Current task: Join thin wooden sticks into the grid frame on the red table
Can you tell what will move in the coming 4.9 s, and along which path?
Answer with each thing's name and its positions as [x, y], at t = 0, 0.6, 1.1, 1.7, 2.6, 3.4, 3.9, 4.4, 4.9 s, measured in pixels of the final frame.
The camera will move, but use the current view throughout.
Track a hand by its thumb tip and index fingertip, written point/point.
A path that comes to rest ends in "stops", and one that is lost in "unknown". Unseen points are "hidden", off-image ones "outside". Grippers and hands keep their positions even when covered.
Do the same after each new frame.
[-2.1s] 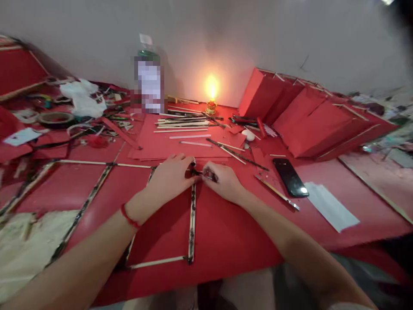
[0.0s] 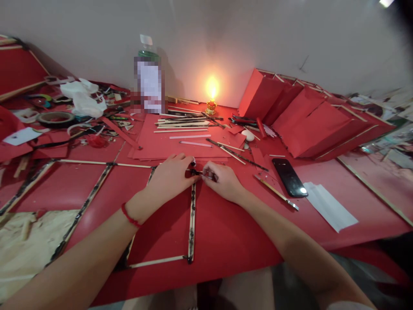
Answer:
right hand: [204, 177]/[204, 177] [208, 175]/[210, 173] [212, 175]/[212, 170] [216, 160]/[217, 161] [216, 160]/[210, 159] [217, 161]/[208, 161] [212, 170]/[204, 163] [213, 170]/[208, 169] [212, 171]/[207, 168]

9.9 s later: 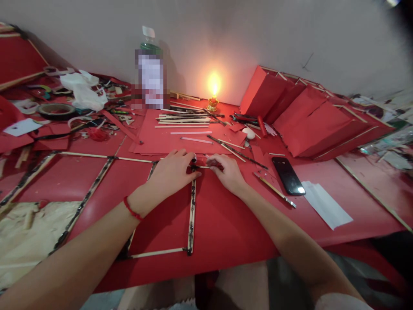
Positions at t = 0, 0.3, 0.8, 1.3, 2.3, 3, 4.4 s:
right hand: [213, 168]/[205, 165] [208, 168]/[204, 164] [206, 168]/[203, 165] [205, 169]/[203, 168] [204, 171]/[202, 168] [205, 169]/[202, 169] [208, 166]/[202, 169]

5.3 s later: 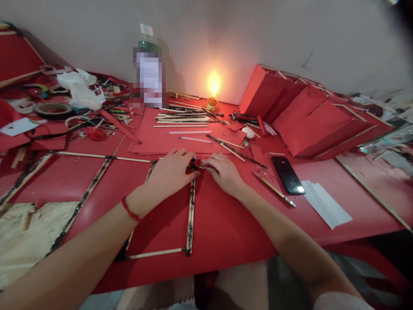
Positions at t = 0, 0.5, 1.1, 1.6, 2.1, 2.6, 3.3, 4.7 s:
translucent glue stick with blackened tip: [203, 159] [202, 159] [202, 159] [203, 159] [213, 154] [232, 150] [238, 139] [215, 94]
right hand: [206, 166]/[201, 168] [207, 166]/[201, 168] [206, 167]/[201, 168] [206, 167]/[201, 167] [216, 156]/[209, 155] [230, 145]/[232, 149] [241, 140]/[242, 144] [218, 94]/[215, 96]

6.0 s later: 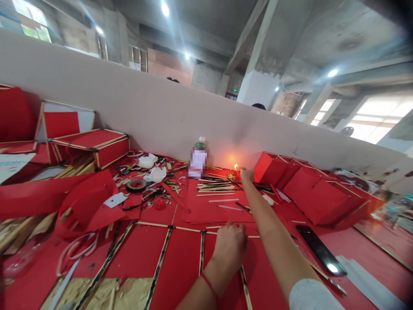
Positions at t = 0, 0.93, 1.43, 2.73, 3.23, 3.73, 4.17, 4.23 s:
translucent glue stick with blackened tip: [241, 170] [257, 191] [272, 211] hidden [282, 220] [303, 292] [293, 299] [292, 299]
left hand: [241, 238]/[242, 236] [243, 234]/[240, 236] [241, 229]/[234, 229] outside outside outside outside outside

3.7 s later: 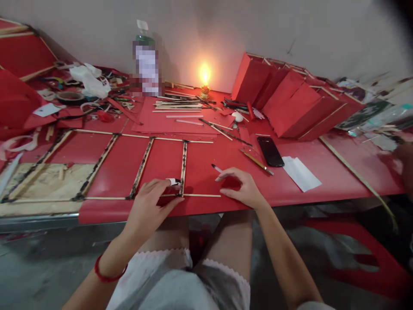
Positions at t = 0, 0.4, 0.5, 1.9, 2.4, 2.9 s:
translucent glue stick with blackened tip: [218, 170] [211, 175] stops
short thin wooden stick: [202, 195] [199, 192] stops

